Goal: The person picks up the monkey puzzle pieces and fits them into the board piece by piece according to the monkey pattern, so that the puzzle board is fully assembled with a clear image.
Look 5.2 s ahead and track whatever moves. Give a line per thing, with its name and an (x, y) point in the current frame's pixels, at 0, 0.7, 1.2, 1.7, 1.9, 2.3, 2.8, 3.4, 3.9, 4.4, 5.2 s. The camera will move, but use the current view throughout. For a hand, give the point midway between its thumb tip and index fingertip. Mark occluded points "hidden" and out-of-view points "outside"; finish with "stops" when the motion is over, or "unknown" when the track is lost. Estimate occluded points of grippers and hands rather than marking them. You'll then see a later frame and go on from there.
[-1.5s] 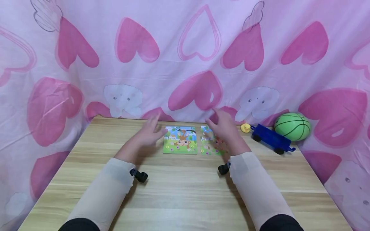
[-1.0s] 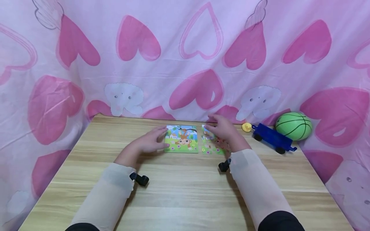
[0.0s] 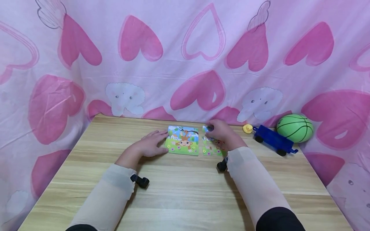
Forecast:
puzzle piece with white cloud and sky: (207, 129) (206, 127) (199, 125) (181, 128) (178, 129) (175, 130) stops
right hand: (205, 129) (204, 127) (197, 124) (179, 127) (176, 128) (174, 130) (173, 133) (172, 133) (185, 123) (212, 121) (219, 127)

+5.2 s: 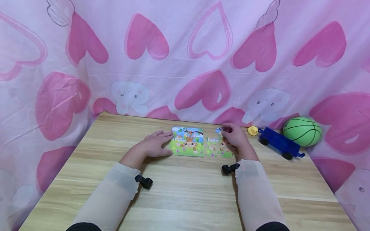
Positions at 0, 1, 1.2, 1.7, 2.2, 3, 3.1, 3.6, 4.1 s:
puzzle piece with branch and monkey tail: (220, 131) (221, 129) (220, 128) (203, 130) (190, 130) (186, 131) stops
right hand: (223, 128) (224, 128) (222, 127) (203, 127) (189, 129) (185, 130) stops

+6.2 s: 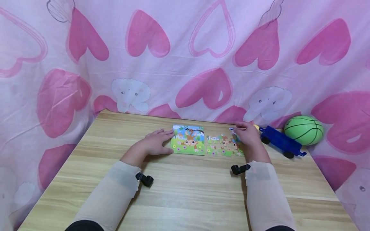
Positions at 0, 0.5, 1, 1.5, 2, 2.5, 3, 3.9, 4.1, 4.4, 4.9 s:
puzzle piece with branch end and sky: (233, 130) (234, 131) (234, 131) (235, 130) (233, 128) (221, 123) (205, 120) (199, 130) stops
right hand: (236, 126) (235, 130) (235, 131) (238, 127) (236, 126) (223, 121) (207, 117) (199, 128) (197, 129) stops

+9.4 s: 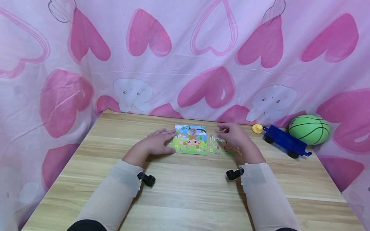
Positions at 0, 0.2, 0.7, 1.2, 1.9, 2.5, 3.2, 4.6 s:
puzzle piece with white fence: (215, 139) (215, 139) (214, 138) (215, 137) (194, 131) (179, 133) (180, 137) (180, 137)
right hand: (218, 131) (217, 135) (217, 138) (216, 136) (192, 130) (180, 131) (180, 138) (180, 139)

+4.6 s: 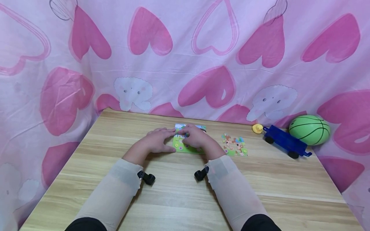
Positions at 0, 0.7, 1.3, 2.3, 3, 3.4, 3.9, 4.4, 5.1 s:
puzzle piece with monkey face: (228, 139) (228, 139) (228, 139) (227, 137) (226, 134) (218, 135) (201, 133) (193, 134) (191, 136)
right hand: (180, 138) (186, 127) (227, 127) (227, 137) (228, 131) (218, 129) (198, 129) (189, 131) (187, 137)

